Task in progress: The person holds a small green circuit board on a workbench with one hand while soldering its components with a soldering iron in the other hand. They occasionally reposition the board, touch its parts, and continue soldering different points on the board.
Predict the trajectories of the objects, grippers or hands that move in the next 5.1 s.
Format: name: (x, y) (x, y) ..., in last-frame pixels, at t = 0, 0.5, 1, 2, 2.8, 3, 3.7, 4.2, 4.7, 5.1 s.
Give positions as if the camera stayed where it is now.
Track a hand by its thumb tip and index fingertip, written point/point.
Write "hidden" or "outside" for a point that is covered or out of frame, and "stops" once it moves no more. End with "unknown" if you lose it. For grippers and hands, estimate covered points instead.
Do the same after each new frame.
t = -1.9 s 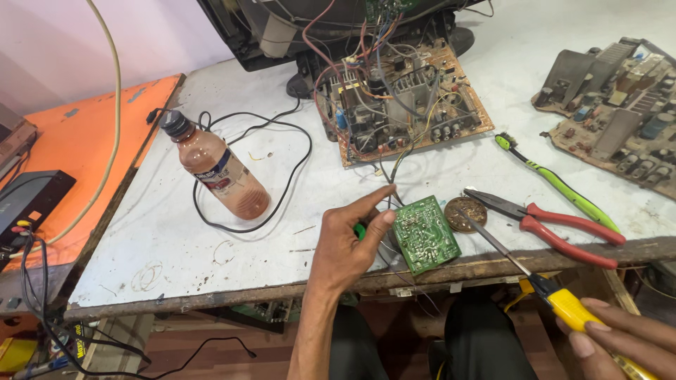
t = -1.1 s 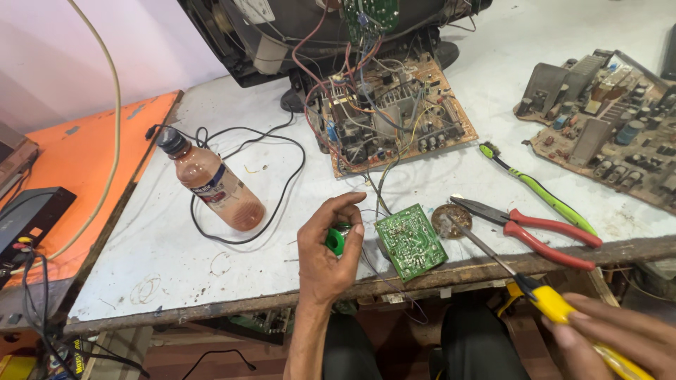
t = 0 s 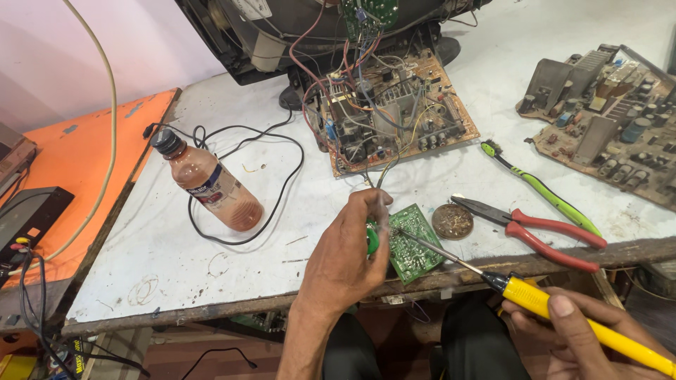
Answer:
yellow soldering iron: (515, 290) (517, 287) (517, 286) (522, 286) (514, 301) (513, 305) (510, 307) (508, 307) (521, 324) (515, 322)
green solder wire spool: (371, 240) (373, 238) (379, 236) (346, 256) stops
left hand: (385, 231)/(380, 199) (386, 231)/(384, 198) (389, 230)/(390, 198) (376, 234)/(368, 222) (382, 235)/(376, 225) (382, 237)/(378, 227) (380, 239)/(378, 226) stops
right hand: (565, 299)/(559, 295) (569, 293)/(564, 292) (569, 290)/(560, 291) (579, 290)/(569, 291) (554, 317)/(556, 311) (550, 327)/(560, 323) (546, 332)/(555, 323) (547, 334)/(555, 328) (552, 349)/(561, 334) (541, 353)/(538, 329)

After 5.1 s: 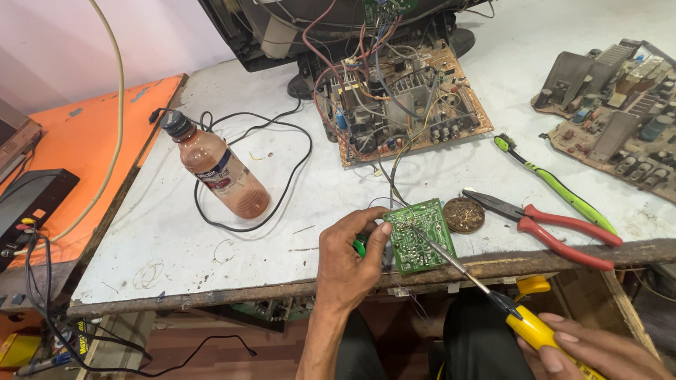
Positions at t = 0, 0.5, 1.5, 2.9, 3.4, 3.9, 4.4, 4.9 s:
yellow soldering iron: (520, 319) (514, 319) (560, 317) (558, 319) (558, 320) (556, 319) (540, 310) (534, 301)
right hand: (546, 350)/(544, 326) (542, 345)/(547, 326) (617, 326)/(585, 325) (607, 320)/(582, 327) (607, 323)/(580, 328) (603, 319)/(580, 327) (588, 311)/(570, 314) (585, 309)/(574, 310)

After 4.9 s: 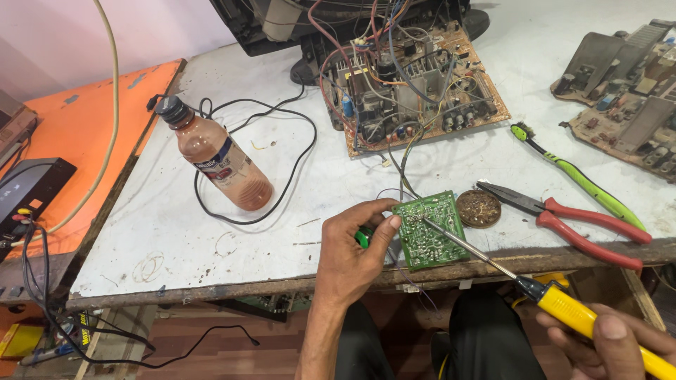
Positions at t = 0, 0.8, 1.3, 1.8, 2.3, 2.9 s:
yellow soldering iron: (551, 300) (526, 333) (488, 340) (474, 340) (478, 339) (497, 345)
right hand: (609, 310)/(594, 310) (552, 355)/(538, 329) (515, 344)/(505, 344) (493, 353)/(490, 348) (495, 350)/(494, 347) (516, 350)/(502, 341)

